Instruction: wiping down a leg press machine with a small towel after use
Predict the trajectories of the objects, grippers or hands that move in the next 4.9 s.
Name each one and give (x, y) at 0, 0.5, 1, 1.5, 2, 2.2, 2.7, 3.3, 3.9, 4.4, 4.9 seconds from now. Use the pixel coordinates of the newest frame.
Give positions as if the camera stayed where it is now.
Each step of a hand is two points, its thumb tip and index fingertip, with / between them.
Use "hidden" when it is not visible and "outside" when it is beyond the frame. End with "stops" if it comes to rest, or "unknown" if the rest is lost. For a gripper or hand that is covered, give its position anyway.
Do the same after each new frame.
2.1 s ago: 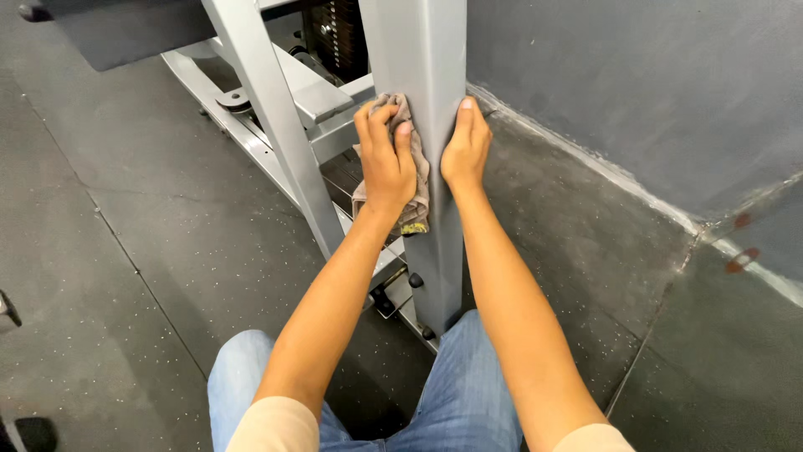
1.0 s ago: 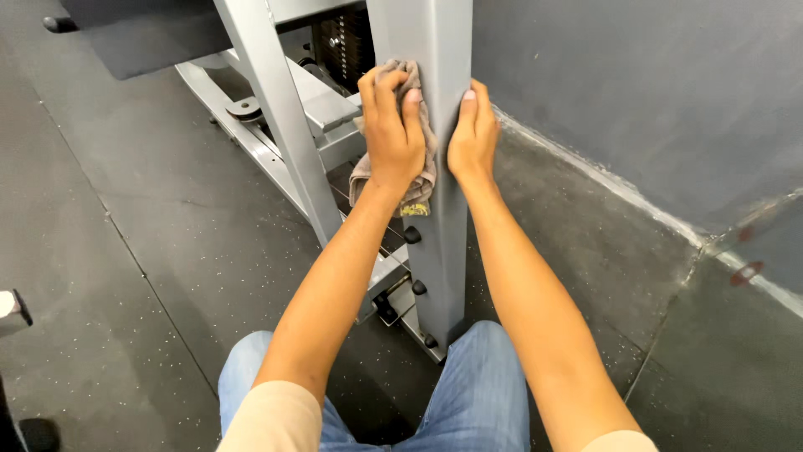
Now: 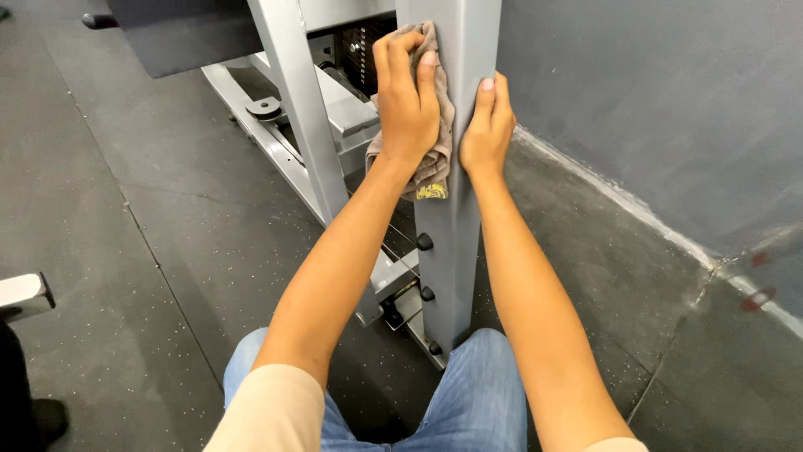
small gray-brown striped towel with yellow tag: (420, 116) (414, 91) (412, 80) (414, 81) (415, 66) (418, 81) (418, 104) (307, 188) (239, 147) (201, 172) (147, 158)
left hand: (424, 54)/(423, 38) (417, 22)/(419, 10) (414, 8)/outside (421, 6)/outside (448, 12)/outside (436, 27)/(437, 11) (432, 44)/(429, 34) (273, 111)/(288, 106) (241, 106)/(253, 73) (208, 136)/(228, 111) (154, 118)/(173, 93)
right hand: (491, 82)/(474, 75) (499, 18)/(486, 49) (495, 21)/(486, 56) (495, 20)/(482, 53) (496, 19)/(481, 51) (497, 19)/(483, 52) (496, 20)/(479, 51) (500, 25)/(484, 31) (476, 13)/(469, 44) (478, 14)/(479, 23) (476, 48)/(508, 29)

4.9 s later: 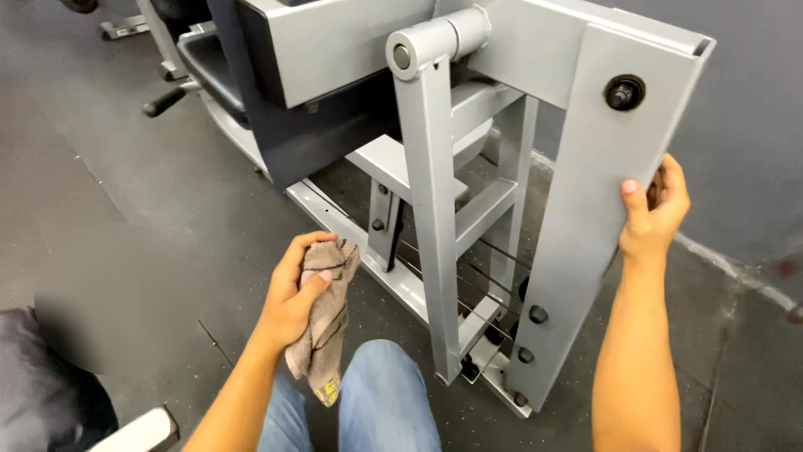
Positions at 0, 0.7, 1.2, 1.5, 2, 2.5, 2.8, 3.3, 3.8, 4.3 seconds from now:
small gray-brown striped towel with yellow tag: (324, 314) (268, 338) (264, 326) (400, 278) (412, 226) (404, 219) (375, 219) (341, 245) (367, 260) (441, 140)
left hand: (326, 273)/(334, 240) (264, 297)/(273, 268) (254, 296)/(263, 271) (407, 252)/(428, 226) (422, 221)/(446, 199) (412, 209)/(438, 190) (386, 205)/(413, 186) (351, 222)/(370, 210) (384, 218)/(397, 212) (401, 105)/(404, 69)
right hand: (631, 180)/(646, 153) (629, 183)/(647, 151) (632, 178)/(647, 152) (639, 174)/(661, 143) (639, 180)/(660, 169) (642, 186)/(646, 196) (634, 181)/(647, 179) (624, 184)/(652, 172) (411, 237)/(432, 215) (445, 111)/(456, 86)

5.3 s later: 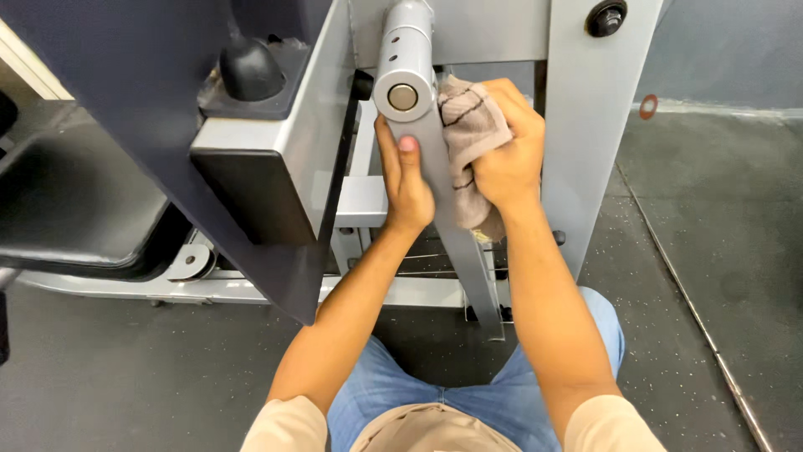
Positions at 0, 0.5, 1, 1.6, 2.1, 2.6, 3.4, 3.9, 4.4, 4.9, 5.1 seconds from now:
small gray-brown striped towel with yellow tag: (472, 151) (477, 174) (476, 178) (477, 176) (475, 183) (475, 180) (475, 187) (480, 190) (483, 181) (490, 211) (489, 207)
right hand: (459, 124)/(454, 99) (478, 143)/(464, 121) (466, 141)/(457, 120) (471, 143)/(458, 110) (460, 141)/(463, 139) (472, 147)/(461, 130) (461, 148)/(464, 144) (463, 156)/(470, 157) (464, 142)/(469, 139) (479, 171)/(479, 168) (475, 169)/(477, 168)

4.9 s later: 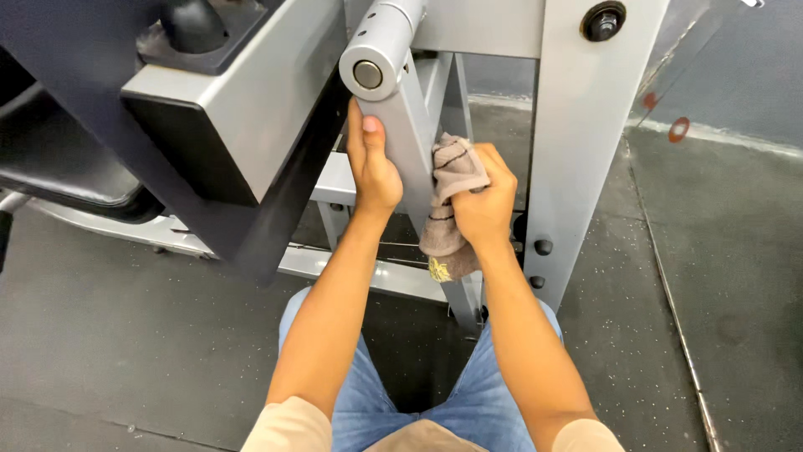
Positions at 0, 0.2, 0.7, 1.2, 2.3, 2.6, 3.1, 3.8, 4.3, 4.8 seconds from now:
small gray-brown striped towel with yellow tag: (452, 203) (450, 199) (454, 210) (452, 228) (452, 236) (452, 230) (452, 246) (454, 241) (454, 248) (452, 238)
left hand: (366, 116)/(364, 73) (367, 117)/(366, 73) (383, 146)/(373, 104) (390, 157)/(412, 148) (387, 160)/(413, 143) (389, 160)/(410, 141) (396, 180)/(415, 167) stops
right hand: (446, 162)/(446, 158) (442, 159)/(443, 158) (452, 170)/(452, 166) (447, 191)/(447, 190) (446, 200)/(450, 200) (447, 190)/(450, 189) (447, 207)/(451, 210) (450, 205)/(453, 201) (448, 209)/(450, 210) (440, 201)/(445, 201)

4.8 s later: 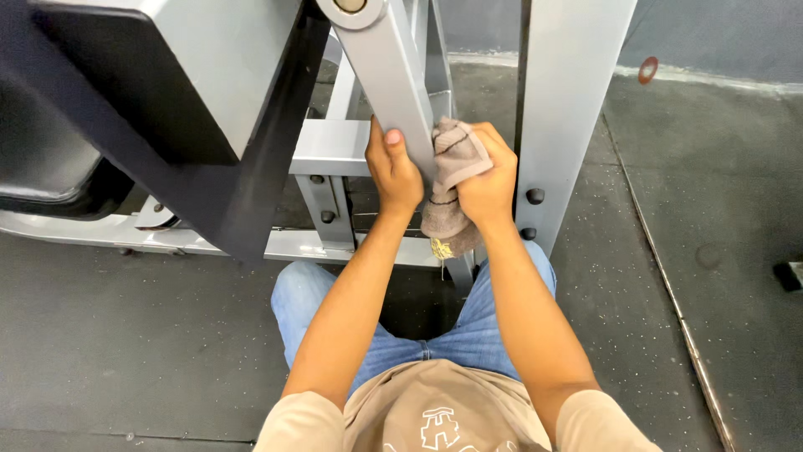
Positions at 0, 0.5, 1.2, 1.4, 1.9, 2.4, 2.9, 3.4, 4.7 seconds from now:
small gray-brown striped towel with yellow tag: (454, 185) (455, 185) (455, 179) (455, 184) (453, 181) (448, 162) (446, 159) (445, 152) (445, 148)
left hand: (386, 128)/(402, 106) (386, 127)/(403, 109) (386, 129)/(403, 112) (387, 126)/(404, 111) (387, 125)/(391, 101) (373, 96)/(360, 59) (374, 94)/(362, 63) (373, 97)/(362, 62) (390, 88)/(361, 41)
right hand: (438, 146)/(444, 145) (447, 143)/(449, 142) (442, 140)/(445, 140) (442, 145)/(446, 145) (437, 142)/(442, 141) (442, 129)/(440, 112) (449, 127)/(440, 106) (439, 120)/(433, 98) (443, 116)/(435, 92)

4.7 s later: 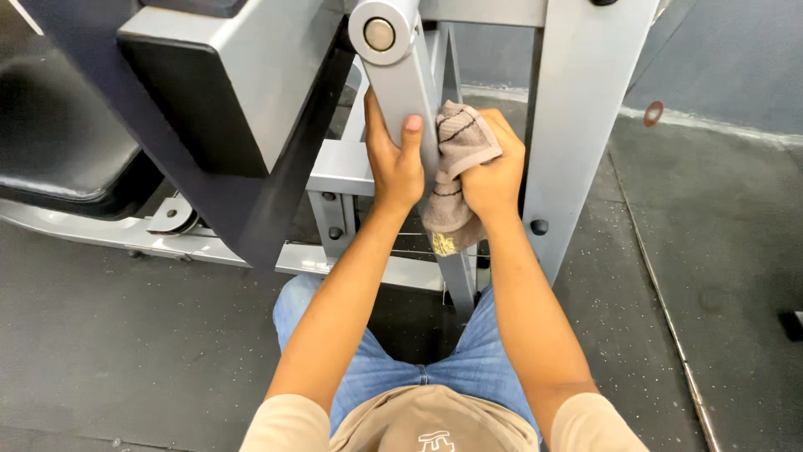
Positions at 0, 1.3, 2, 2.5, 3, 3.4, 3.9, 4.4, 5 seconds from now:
small gray-brown striped towel with yellow tag: (458, 175) (463, 129) (462, 117) (465, 121) (462, 98) (464, 106) (466, 116) (464, 104) (463, 111)
left hand: (411, 117)/(387, 73) (379, 103)/(389, 71) unknown
right hand: (458, 144)/(451, 122) (462, 93)/(454, 78) (459, 80)/(455, 65) (464, 88)/(458, 71) (464, 64)/(454, 44) (457, 59)/(457, 56) (457, 68)/(456, 66) (452, 58)/(453, 55) (454, 62)/(455, 59)

